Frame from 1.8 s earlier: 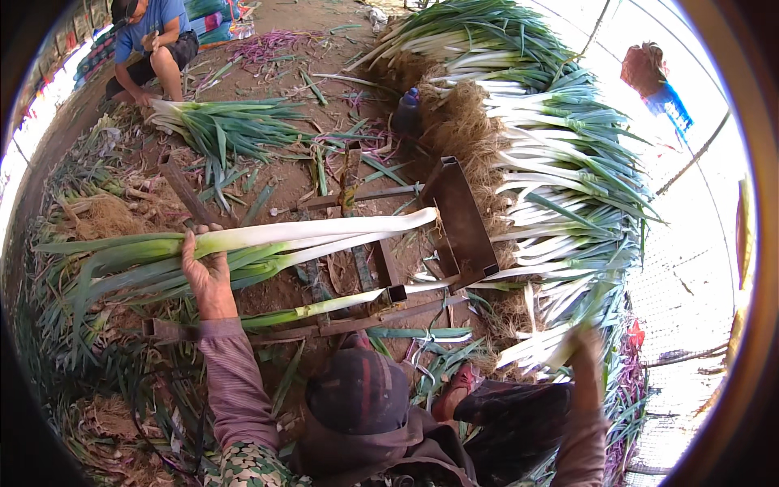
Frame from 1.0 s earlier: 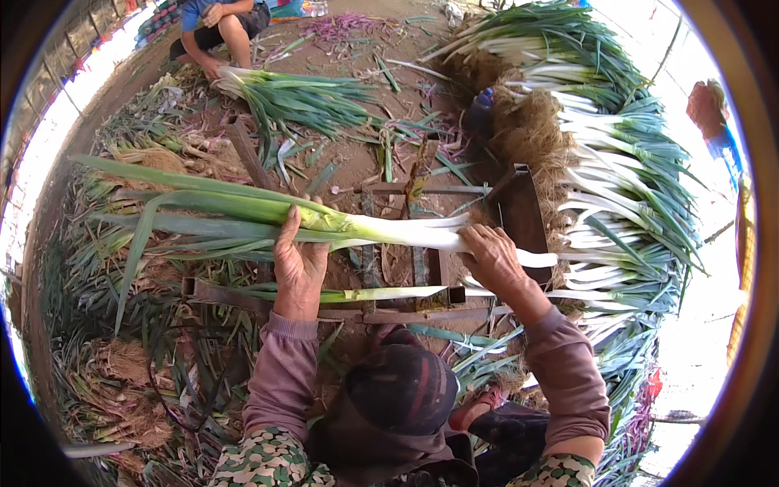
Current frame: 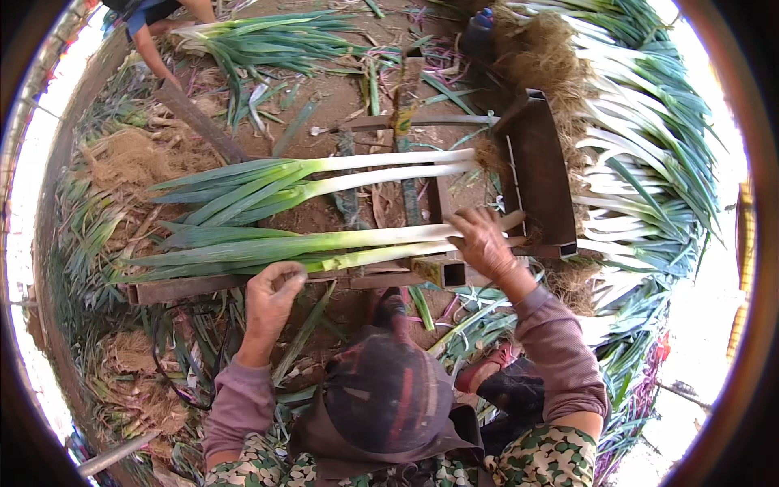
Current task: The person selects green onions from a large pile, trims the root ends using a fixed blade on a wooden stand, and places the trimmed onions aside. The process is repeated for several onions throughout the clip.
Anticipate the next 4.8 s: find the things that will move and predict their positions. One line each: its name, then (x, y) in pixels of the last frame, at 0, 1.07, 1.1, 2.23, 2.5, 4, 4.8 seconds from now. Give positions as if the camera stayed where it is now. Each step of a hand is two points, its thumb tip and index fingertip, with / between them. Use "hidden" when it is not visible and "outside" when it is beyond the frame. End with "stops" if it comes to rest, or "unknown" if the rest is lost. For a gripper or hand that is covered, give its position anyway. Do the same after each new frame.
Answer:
thick green onion with curved root end: (323, 242) (310, 217) (318, 218) (340, 229) (339, 229) (331, 236) (325, 215)
thick green onion: hidden hidden hidden (693, 269) hidden (338, 248) (336, 231)
withered onion leaf: hidden hidden hidden hidden hidden (244, 240) (213, 231)
left hand: (300, 276)/(301, 267) (318, 230)/(317, 203) (324, 233)/(324, 206) (348, 248)/(353, 222) (341, 242)/(338, 223) (355, 246)/(350, 224) (379, 235)/(367, 205)
right hand: (449, 243)/(447, 222) (686, 333)/(690, 323) (673, 358)/(674, 350) (694, 280)/(686, 259) (689, 279)/(702, 210) (458, 233)/(458, 215) (276, 218)/(272, 195)

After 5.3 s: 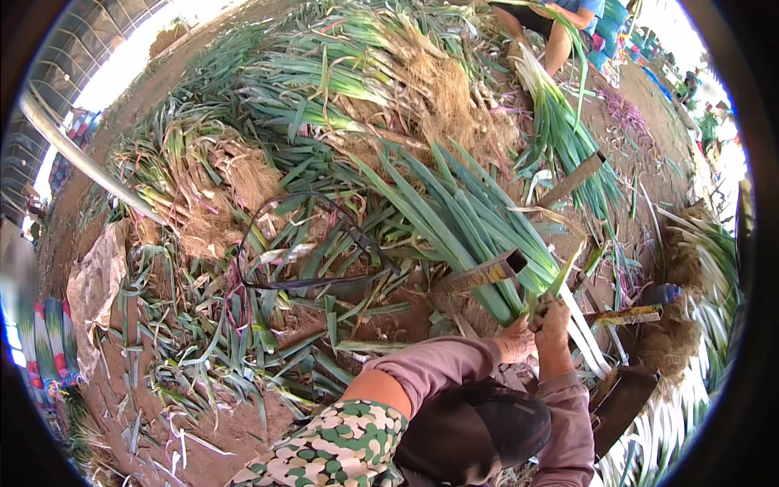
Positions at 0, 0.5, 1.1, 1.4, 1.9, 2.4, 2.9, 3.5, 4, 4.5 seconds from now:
thick green onion with curved root end: (515, 302) (518, 314) (510, 315) (502, 324) (498, 325) (496, 326) (496, 326) (499, 337) (513, 337) (512, 318)
long straight green onion: (548, 262) (548, 262) (548, 262) (548, 262) (548, 262) (548, 262) (548, 262) (554, 280) (663, 367) outside
slender green onion: (538, 275) (538, 275) (542, 297) (522, 304) (529, 320) (529, 320) (523, 323) (516, 331) (524, 334) (520, 313)
thick green onion: (506, 319) (508, 323) (499, 324) (491, 333) (482, 336) (479, 331) (479, 331) (482, 345) (493, 338) (492, 319)
withered onion leaf: (562, 274) (190, 304) hidden hidden hidden hidden hidden hidden hidden hidden
left hand: (530, 357)/(539, 339) (529, 365)/(542, 336) (528, 360)/(541, 337) (528, 362)/(541, 336) (522, 356)/(537, 336) (538, 322)/(550, 309) (526, 327)/(541, 320) (529, 352)/(541, 333) (525, 344)/(538, 324) (518, 315)/(526, 309)
right hand: (549, 286)/(544, 293) (619, 283)/(615, 264) (577, 349)/(586, 339) (559, 370)/(568, 361) (561, 380)/(570, 371) (562, 380)/(573, 369) (564, 385)/(570, 375) (576, 338)/(588, 327) (648, 425)/(651, 425) outside

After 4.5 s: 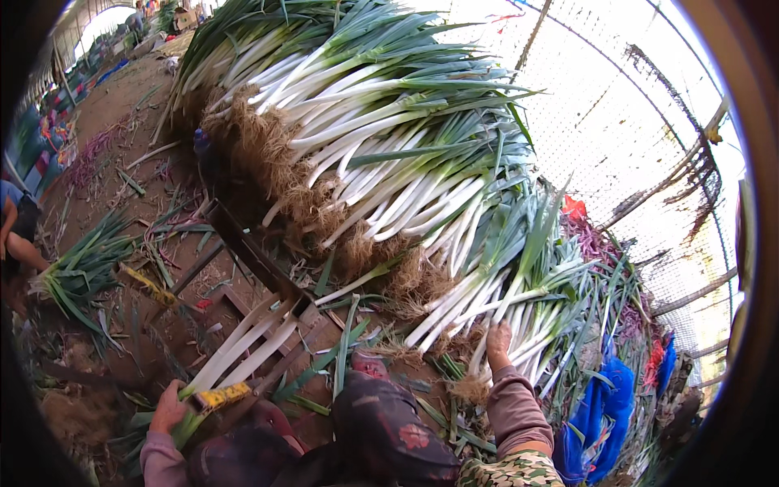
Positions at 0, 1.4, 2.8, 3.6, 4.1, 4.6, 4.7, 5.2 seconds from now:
thick green onion with curved root end: (201, 387) hidden hidden (192, 403) stops
long straight green onion: (517, 286) (501, 295) stops
thick green onion: (214, 396) hidden hidden hidden (202, 415) stops
pair of green onions: hidden (431, 193) (546, 319) (459, 319) (440, 352) (74, 376) (83, 379) (178, 366)
left hand: (185, 401)/(180, 388) (175, 412)/(166, 397) (314, 317)/(332, 292) (406, 300)/(406, 314) (400, 286)/(409, 277) unknown
right hand: (490, 316)/(493, 317) (406, 203)/(420, 206) (532, 406)/(520, 390) (506, 382)/(513, 365) (467, 432)/(476, 375) (315, 344)/(285, 307) (245, 319)/(207, 288) (255, 306)/(231, 302)

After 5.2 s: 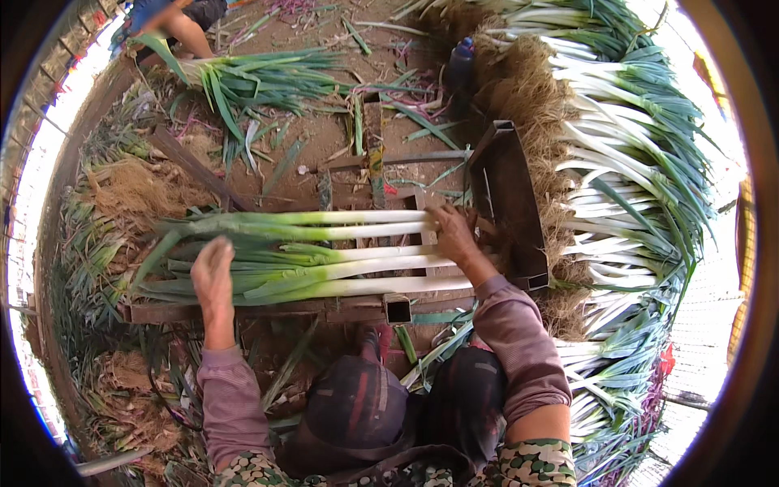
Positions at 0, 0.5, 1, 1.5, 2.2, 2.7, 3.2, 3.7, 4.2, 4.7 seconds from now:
pair of green onions: (319, 225) (316, 249) (329, 252) (315, 247) (304, 242) (309, 237) (323, 234) (356, 237) (316, 248) (326, 243)
pair of long green onions: hidden hidden hidden (628, 264) (636, 265) (625, 372) hidden hidden (265, 216) (311, 213)
left hand: (232, 239)/(230, 230) (339, 253)/(330, 226) (353, 263)/(344, 231) (326, 257)/(319, 227) (318, 250)/(308, 223) (327, 243)/(329, 218) (358, 251)/(350, 218) (375, 250)/(360, 216) (367, 262)/(348, 224) (319, 241)/(322, 224)
right hand: (442, 230)/(424, 210) (419, 238)/(424, 223) (414, 248)/(419, 230) (586, 237)/(592, 240) (611, 279)/(616, 285) (567, 426)/(579, 411) unknown

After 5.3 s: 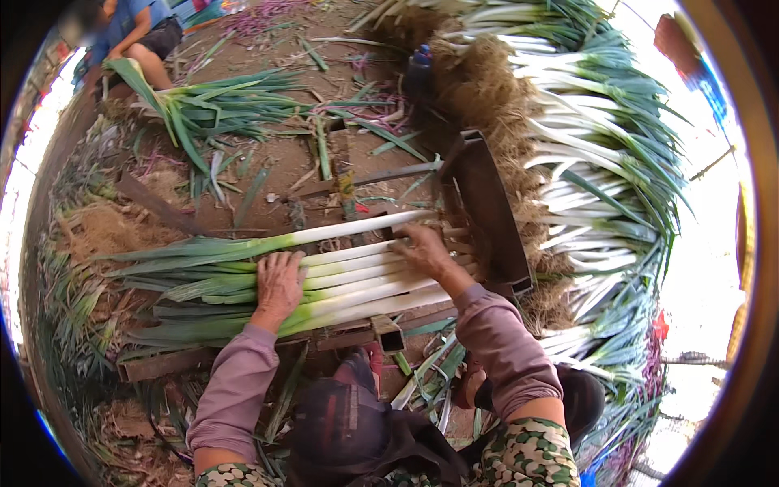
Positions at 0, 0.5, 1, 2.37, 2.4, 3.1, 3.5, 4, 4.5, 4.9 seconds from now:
pair of long green onions: (290, 251) (301, 252) (295, 256) (329, 247) (337, 246) (305, 244) (300, 245) (289, 245) (301, 242) (295, 243)
pair of thick green onions: hidden hidden hidden hidden hidden (621, 258) (626, 285) (616, 255) (621, 271) (624, 284)
left hand: (307, 269)/(302, 253) (307, 270)/(301, 253) (300, 272)/(299, 256) (335, 261)/(325, 226) (332, 261)/(321, 225) (302, 249)/(298, 220) stops
right hand: (393, 244)/(396, 229) (398, 228)/(396, 212) (400, 237)/(402, 229) (422, 243)/(418, 226) (442, 245)/(436, 228) (575, 240)/(583, 248) (588, 303)/(589, 301) (579, 257)/(583, 260) (593, 280)/(596, 284) (580, 310)/(578, 309)

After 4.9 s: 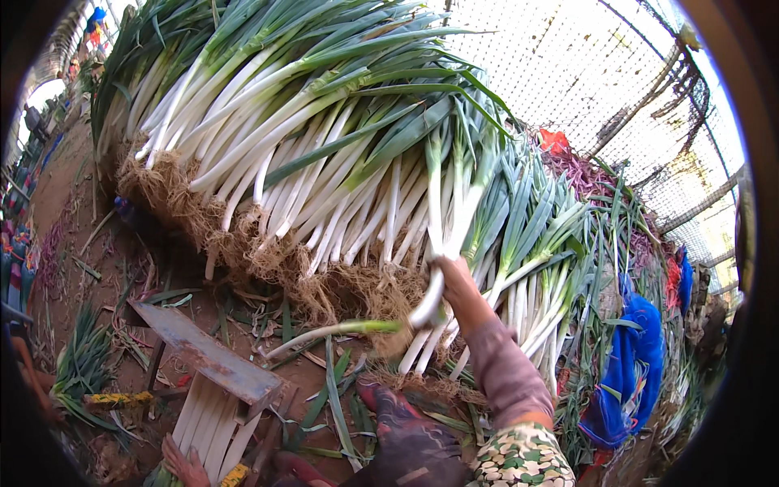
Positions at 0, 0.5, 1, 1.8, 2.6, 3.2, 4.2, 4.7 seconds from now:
pair of thick green onions: (455, 183) (477, 223) (547, 293) (501, 343) (434, 394) hidden (155, 439) (163, 441)
left hand: (184, 445)/(161, 431) (191, 436)/(168, 423) (106, 417)/(100, 398) (466, 369)/(461, 365) (425, 318)/(423, 310) unknown
right hand: (431, 262)/(430, 262) (449, 293)/(446, 290) (517, 395)/(518, 377) (460, 449)/(466, 415) outside/(462, 486) (192, 475)/(154, 448) (188, 389)/(181, 363) (190, 396)/(184, 374)

